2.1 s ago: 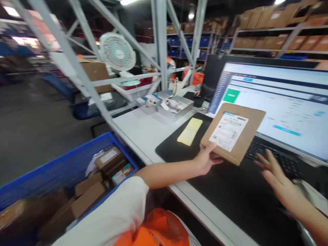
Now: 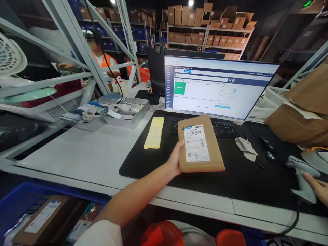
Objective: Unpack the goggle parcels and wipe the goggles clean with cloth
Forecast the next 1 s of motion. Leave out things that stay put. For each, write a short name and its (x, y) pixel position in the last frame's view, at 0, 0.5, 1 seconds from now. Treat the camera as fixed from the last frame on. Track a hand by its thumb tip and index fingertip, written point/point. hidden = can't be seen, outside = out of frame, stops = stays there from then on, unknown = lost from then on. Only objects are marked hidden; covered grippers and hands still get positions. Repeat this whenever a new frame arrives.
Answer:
small cardboard parcel box: (200, 144) (208, 155) (213, 149)
left hand: (184, 140)/(194, 143) (194, 147)/(192, 140) unknown

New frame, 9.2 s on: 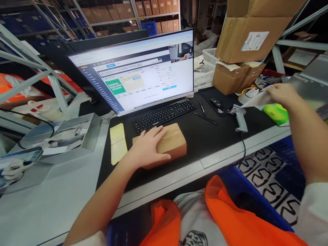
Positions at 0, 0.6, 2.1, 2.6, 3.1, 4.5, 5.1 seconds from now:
small cardboard parcel box: (163, 145) (162, 145) (155, 143) (156, 149) (119, 182) (148, 152) (148, 154)
light gray wiping cloth: (258, 99) (226, 101) stops
slim black utility knife: (206, 118) (201, 116) (196, 107) (160, 120) (152, 158) (179, 156) (178, 136)
left hand: (166, 155)/(165, 132) (162, 159)/(170, 132) (178, 149)/(173, 129) (164, 156)/(161, 144) (70, 188)/(72, 177) (167, 163)/(161, 154) (159, 172)/(147, 156)
right hand: (276, 83)/(283, 101) (204, 123)/(207, 122) (198, 119)/(198, 115) (160, 124)/(164, 128) (154, 147)/(159, 156) (186, 157)/(186, 153) (192, 132)/(194, 132)

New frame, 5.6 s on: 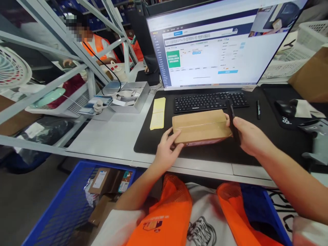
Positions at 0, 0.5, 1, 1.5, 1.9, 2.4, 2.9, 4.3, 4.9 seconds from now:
small cardboard parcel box: (201, 128) (194, 125) (193, 126) (200, 128) (198, 131) (197, 128) stops
slim black utility knife: (233, 120) (191, 132) (202, 128) hidden hidden hidden hidden hidden hidden
small white paper slip: hidden hidden hidden hidden hidden (209, 113) (209, 113) (234, 108) (235, 97)
left hand: (180, 141)/(178, 129) (181, 143)/(187, 137) (181, 144)/(189, 137) (194, 127)/(196, 120) (204, 122)/(214, 109) (204, 104)/(196, 109) (196, 124)/(194, 124) (169, 131)/(166, 136) (183, 117)/(181, 119)
right hand: (232, 119)/(226, 127) (198, 134)/(194, 130) (209, 134)/(207, 127) unknown

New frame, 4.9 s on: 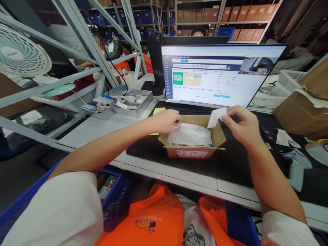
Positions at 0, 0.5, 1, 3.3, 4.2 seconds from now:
white packing sheet: (190, 135) (207, 105) (224, 105) (237, 122) hidden
small white paper slip: (216, 117) (216, 130) (238, 123) hidden hidden
gray drawstring pouch: hidden (190, 137) (190, 137) (152, 115) (237, 122)
left hand: (178, 127)/(176, 129) (208, 90)/(199, 77) (208, 101)/(202, 93) (150, 99)/(149, 107) (233, 114)/(225, 117)
right hand: (222, 118)/(225, 121) (217, 119)/(217, 123) (238, 112)/(238, 116) (239, 109)/(239, 112) (246, 114)/(242, 114)

